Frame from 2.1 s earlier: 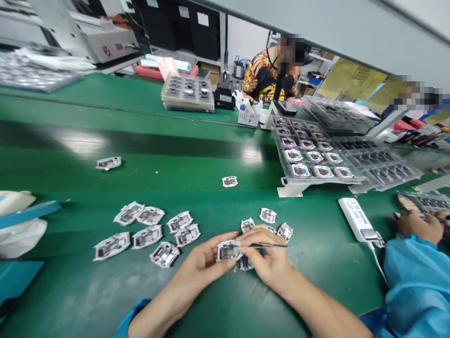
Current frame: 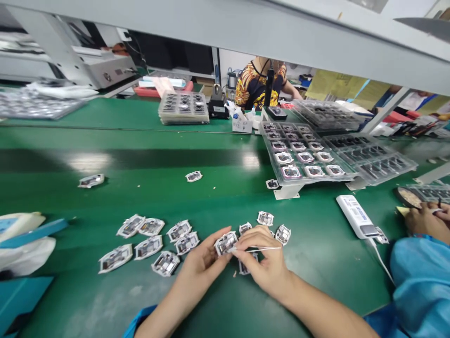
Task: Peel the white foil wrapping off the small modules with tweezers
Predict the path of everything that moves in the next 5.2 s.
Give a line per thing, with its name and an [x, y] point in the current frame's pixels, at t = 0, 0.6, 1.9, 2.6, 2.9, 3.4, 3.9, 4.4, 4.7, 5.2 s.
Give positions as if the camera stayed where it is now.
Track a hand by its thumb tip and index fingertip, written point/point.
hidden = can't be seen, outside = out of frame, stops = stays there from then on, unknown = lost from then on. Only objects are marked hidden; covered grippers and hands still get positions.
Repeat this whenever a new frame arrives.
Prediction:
metal tweezers: [262, 249] [258, 242] [265, 229] [262, 238] [267, 228] [267, 226] [267, 228] [262, 236] [264, 236] [263, 230]
small white module: [226, 243] [226, 255] [227, 250] stops
left hand: [234, 252]/[234, 230] [233, 254]/[241, 243] [234, 253]/[239, 240] [234, 245]/[238, 240] [236, 251]/[237, 238] [237, 253]/[239, 240] [237, 253]/[238, 240] [235, 242]/[235, 239] [230, 240]/[235, 238] [231, 245]/[237, 240]
right hand: [236, 248]/[236, 252] [237, 247]/[237, 247] [241, 238]/[243, 238] [238, 245]/[240, 245] [241, 238]/[244, 237] [241, 238]/[245, 236] [241, 239]/[245, 237] [239, 241]/[239, 243] [240, 241]/[242, 242] [239, 239]/[242, 239]

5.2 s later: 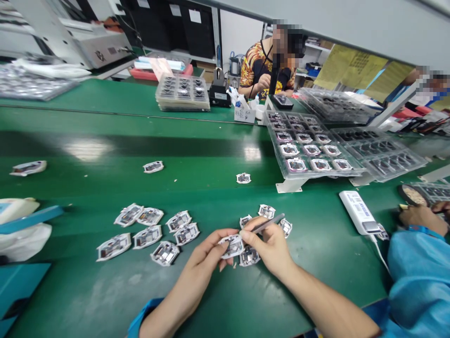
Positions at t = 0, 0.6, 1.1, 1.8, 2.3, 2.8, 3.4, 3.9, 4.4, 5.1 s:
metal tweezers: [266, 224] [267, 224] [266, 227] [265, 227] [267, 249] [262, 231] [263, 233] [263, 233] [265, 239] [257, 264]
small white module: [231, 246] [234, 247] [232, 247] [231, 251] [225, 254] [227, 254] [227, 252] [229, 249] [230, 249] [188, 165]
left hand: [233, 239]/[238, 233] [233, 244]/[241, 235] [235, 246]/[239, 235] [232, 237]/[236, 241] [231, 238]/[234, 245] [234, 239]/[236, 248] [236, 238]/[234, 247] [234, 240]/[236, 241] [235, 243]/[237, 240] [196, 163]/[189, 160]
right hand: [241, 233]/[244, 233] [242, 233]/[245, 233] [241, 236]/[244, 236] [240, 236]/[243, 233] [239, 251]/[238, 253] [242, 240]/[244, 239] [240, 240]/[243, 240] [242, 237]/[242, 238] [241, 241]/[240, 241] [233, 270]/[238, 266]

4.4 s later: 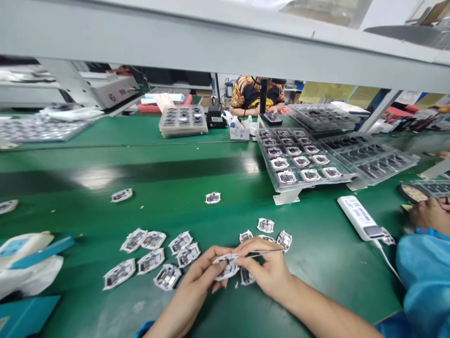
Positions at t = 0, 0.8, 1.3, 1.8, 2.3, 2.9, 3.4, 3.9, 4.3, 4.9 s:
metal tweezers: [260, 253] [253, 280] [267, 265] [255, 249] [254, 255] [259, 240] [257, 248] [261, 238] stops
small white module: [226, 267] [188, 188] [171, 192] stops
small white module: [212, 198] [212, 198] [216, 203] [240, 266] [223, 264] [221, 263] [219, 262] [223, 261] stops
left hand: [233, 260]/[235, 257] [196, 184]/[190, 182] [221, 207]/[213, 203] [241, 264]/[242, 254] [237, 268]/[240, 250] [228, 257]/[236, 253] [230, 256]/[235, 252] [235, 264]/[236, 254] stops
right hand: [237, 257]/[236, 258] [229, 288]/[235, 283] [240, 271]/[245, 268] [237, 255]/[239, 255] [230, 262]/[232, 263] [238, 248]/[241, 247] [234, 258]/[237, 259] [237, 249]/[242, 248] stops

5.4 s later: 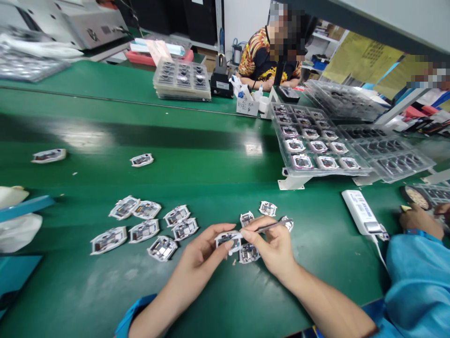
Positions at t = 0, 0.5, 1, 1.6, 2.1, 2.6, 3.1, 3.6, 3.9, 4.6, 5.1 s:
left hand: [235, 240]/[236, 229] [231, 232]/[234, 229] [230, 235]/[237, 231] [236, 245]/[240, 236] [234, 245]/[240, 234] [232, 245]/[240, 238] [232, 247]/[239, 240] [230, 244]/[235, 240] [229, 245]/[235, 241] [229, 244]/[235, 240] [233, 247]/[240, 234]

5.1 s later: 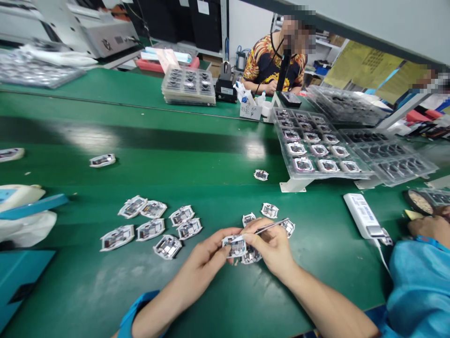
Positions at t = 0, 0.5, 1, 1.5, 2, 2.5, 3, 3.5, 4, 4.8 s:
metal tweezers: [267, 227] [270, 226] [267, 236] [271, 242] [268, 239] [266, 240] [266, 236] [268, 234] [271, 239] [275, 233]
small white module: [234, 246] [232, 243] [229, 251] [229, 253] [228, 253] [230, 254] [229, 252] [232, 248] [232, 247] [236, 243]
left hand: [236, 246]/[242, 234] [232, 235]/[237, 234] [235, 235]/[238, 242] [236, 236]/[236, 246] [239, 238]/[236, 247] [238, 238]/[236, 248] [238, 238]/[236, 247] [238, 239]/[239, 239] [237, 237]/[238, 238] [246, 251]/[239, 236]
right hand: [244, 235]/[247, 235] [245, 231]/[247, 227] [241, 242]/[243, 241] [242, 244]/[243, 246] [243, 242]/[243, 242] [242, 245]/[241, 245] [242, 242]/[244, 243] [245, 237]/[247, 238] [245, 241]/[245, 241] [248, 235]/[248, 239]

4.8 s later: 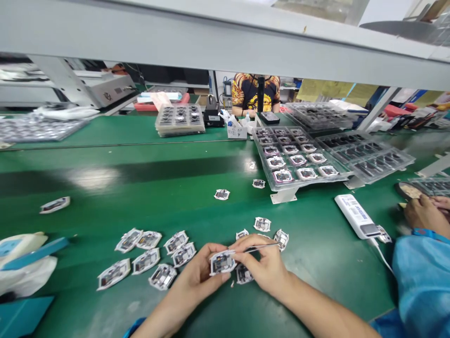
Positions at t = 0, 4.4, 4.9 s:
small white module: [223, 262] [152, 189] [152, 189]

